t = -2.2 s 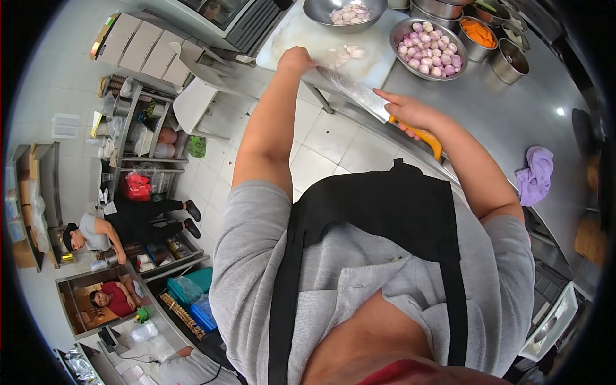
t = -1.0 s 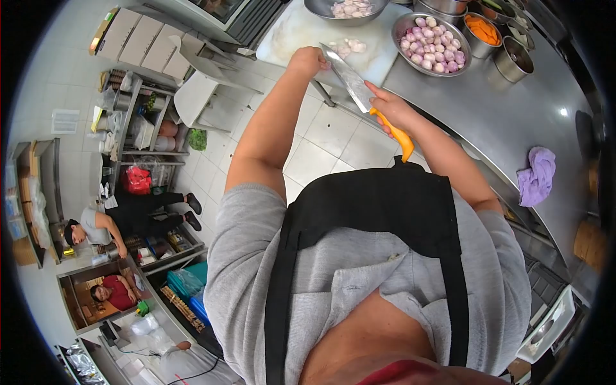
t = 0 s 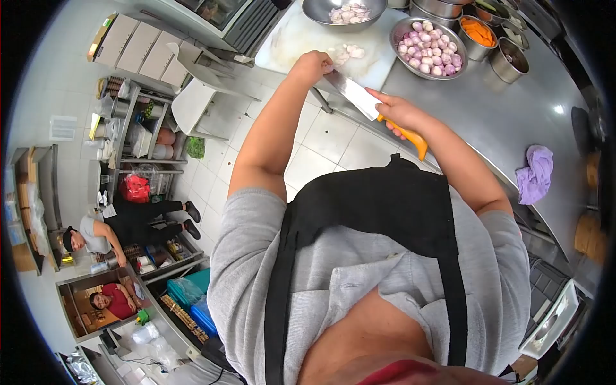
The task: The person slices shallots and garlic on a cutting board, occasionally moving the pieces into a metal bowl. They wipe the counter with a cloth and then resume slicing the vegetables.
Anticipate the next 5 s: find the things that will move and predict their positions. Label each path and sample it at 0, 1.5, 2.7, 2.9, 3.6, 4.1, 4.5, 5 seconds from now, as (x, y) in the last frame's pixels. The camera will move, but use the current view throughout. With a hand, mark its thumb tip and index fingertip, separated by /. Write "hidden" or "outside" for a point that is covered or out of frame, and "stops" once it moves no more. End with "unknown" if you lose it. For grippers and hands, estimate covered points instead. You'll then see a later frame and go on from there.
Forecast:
chef's knife with yellow handle: (372, 107) (374, 104) (366, 103) (371, 107) (369, 108) (365, 104) (374, 92) (369, 104)
left hand: (332, 68)/(329, 62) (327, 67)/(319, 61) (323, 67)/(312, 52) (324, 68)/(310, 52) (314, 65)/(303, 59) (322, 65)/(317, 63) (320, 71)/(315, 67) (323, 71)/(309, 69)
right hand: (379, 104)/(368, 90) (384, 104)/(376, 89) (375, 101)/(365, 86) (380, 106)/(369, 90) (375, 104)/(365, 89) (370, 101)/(359, 86) (382, 91)/(371, 75) (376, 104)/(369, 89)

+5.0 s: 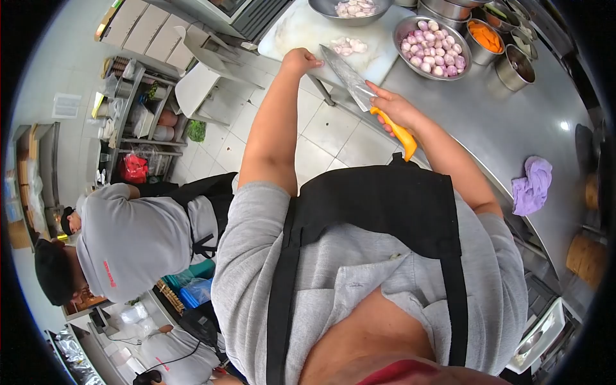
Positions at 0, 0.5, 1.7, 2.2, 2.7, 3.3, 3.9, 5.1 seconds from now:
chef's knife with yellow handle: (366, 98) (364, 100) (372, 93) (367, 69) (403, 89) (392, 86) (373, 86) (369, 91)
left hand: (324, 63)/(311, 60) (321, 63)/(306, 55) (316, 53)/(303, 49) (341, 51)/(346, 39) (334, 49)/(339, 43) (208, 88)/(189, 89) (205, 361)/(213, 369) (308, 219)/(298, 213)
right hand: (373, 99)/(367, 84) (371, 100)/(366, 86) (377, 95)/(369, 76) (386, 89)/(369, 67) (429, 118)/(418, 93) (414, 113)/(404, 91) (400, 112)/(389, 93) (393, 112)/(382, 92)

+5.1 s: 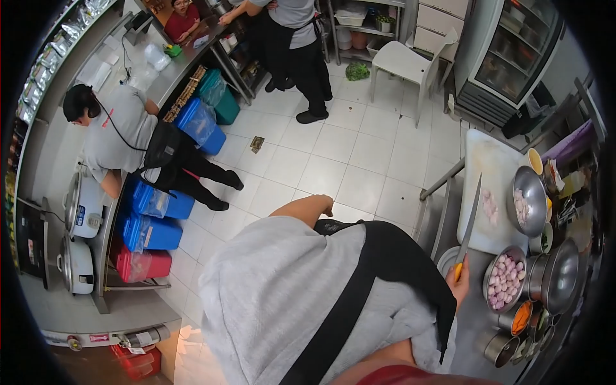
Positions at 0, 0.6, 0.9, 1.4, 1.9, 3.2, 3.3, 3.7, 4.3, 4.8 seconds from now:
chef's knife with yellow handle: (466, 243) (456, 238) (473, 241) (487, 262) (473, 258) (491, 224) (507, 234) (524, 297) (514, 331) (498, 356)
pile of shallot slices: (490, 207) (490, 207) (490, 207) (490, 207) (482, 215) (497, 193) (519, 196) (524, 211) stops
left hand: (327, 214)/(328, 202) (330, 195)/(318, 204) (344, 181)/(346, 169) (465, 178)/(472, 166) (494, 210)/(501, 186) (523, 181)/(524, 173) (543, 182)/(544, 177) (557, 196)/(557, 187) (561, 179)/(552, 194) (560, 274)/(551, 284)
right hand: (454, 267)/(467, 253) (445, 258)/(458, 241) (457, 274)/(472, 258) (467, 286)/(481, 277) (464, 272)/(479, 266) (490, 233)/(500, 221) (504, 244)/(515, 232) (508, 313)/(525, 304) (497, 344)/(513, 337) (478, 369)/(489, 362)

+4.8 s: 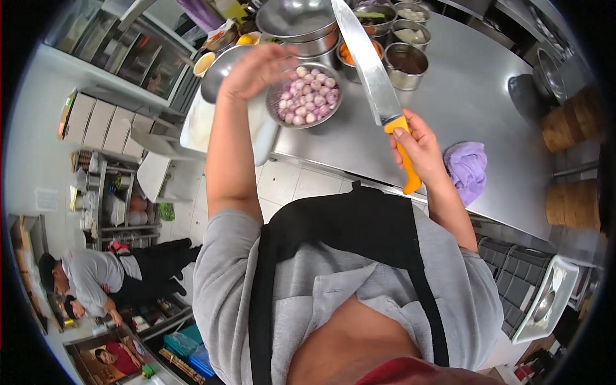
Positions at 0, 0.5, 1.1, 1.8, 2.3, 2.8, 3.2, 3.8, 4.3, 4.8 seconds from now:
chef's knife with yellow handle: (382, 96) (358, 133) (359, 154) (515, 208) (501, 196) (472, 174) (440, 158) (339, 141) (261, 155) (256, 143)
purple cloth: (466, 169) (466, 169) (466, 169) (466, 170) (371, 110) (336, 173) (371, 145) (342, 128) stops
left hand: (259, 39)/(280, 43) (307, 56)/(300, 43) (224, 71)/(215, 61) (471, 208)/(485, 183) (393, 117)/(390, 103) (345, 167)/(331, 163) (372, 113)/(366, 101) (280, 87)/(280, 83) (231, 130)/(230, 129) (232, 137)/(231, 133)
right hand: (397, 128)/(394, 107) (376, 164)/(370, 150) (360, 188)/(365, 168) (497, 238)/(504, 224) (493, 224)/(492, 214) (471, 202)/(469, 188) (445, 195)/(446, 176) (349, 179)/(353, 156) (276, 168)/(264, 147) (275, 154)/(257, 137)

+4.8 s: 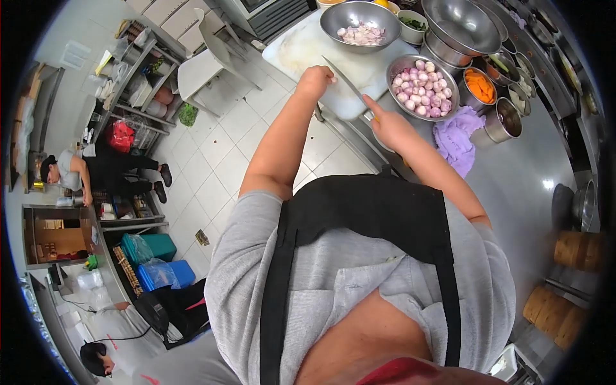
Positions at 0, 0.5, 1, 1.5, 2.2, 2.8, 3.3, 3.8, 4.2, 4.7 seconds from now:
chef's knife with yellow handle: (363, 98) (360, 102) (354, 91) (337, 81) (336, 80) (332, 80) (330, 80) (331, 80) (342, 81) (358, 103)
right hand: (375, 120)/(367, 94) (376, 127)/(366, 101) (363, 105)/(351, 80) (349, 101)/(341, 76) (348, 89)/(333, 66) (347, 91)/(335, 69) (344, 93)/(334, 70) (343, 88)/(334, 65) (348, 91)/(345, 70) (364, 111)/(365, 95)

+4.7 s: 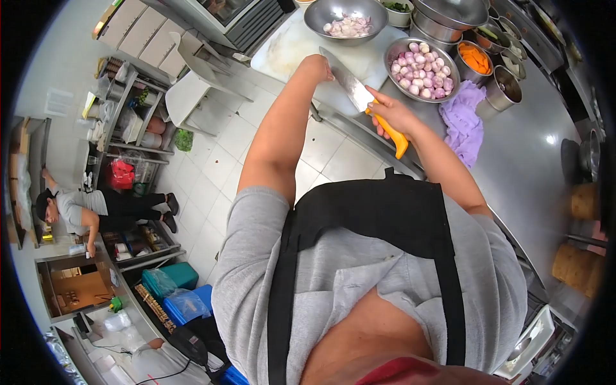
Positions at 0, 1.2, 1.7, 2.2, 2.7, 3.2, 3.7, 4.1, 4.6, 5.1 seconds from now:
chef's knife with yellow handle: (362, 97) (362, 110) (377, 107) (374, 99) (407, 121) (382, 114) (396, 112) (398, 117) (372, 123) (378, 72)
left hand: (333, 74)/(327, 70) (330, 79)/(317, 72) (320, 72)/(315, 67) (368, 97)/(378, 92) (340, 74)/(338, 64) (341, 70)/(318, 52) (352, 83)/(342, 70) (342, 82)/(338, 70) (348, 81)/(338, 68) (336, 4)/outside
right hand: (370, 104)/(367, 88) (371, 115)/(365, 99) (384, 113)/(376, 94) (395, 115)/(379, 99) (425, 149)/(417, 123) (390, 126)/(388, 106) (412, 121)/(401, 104) (412, 130)/(404, 111) (386, 135)/(379, 114) (389, 90)/(379, 63)

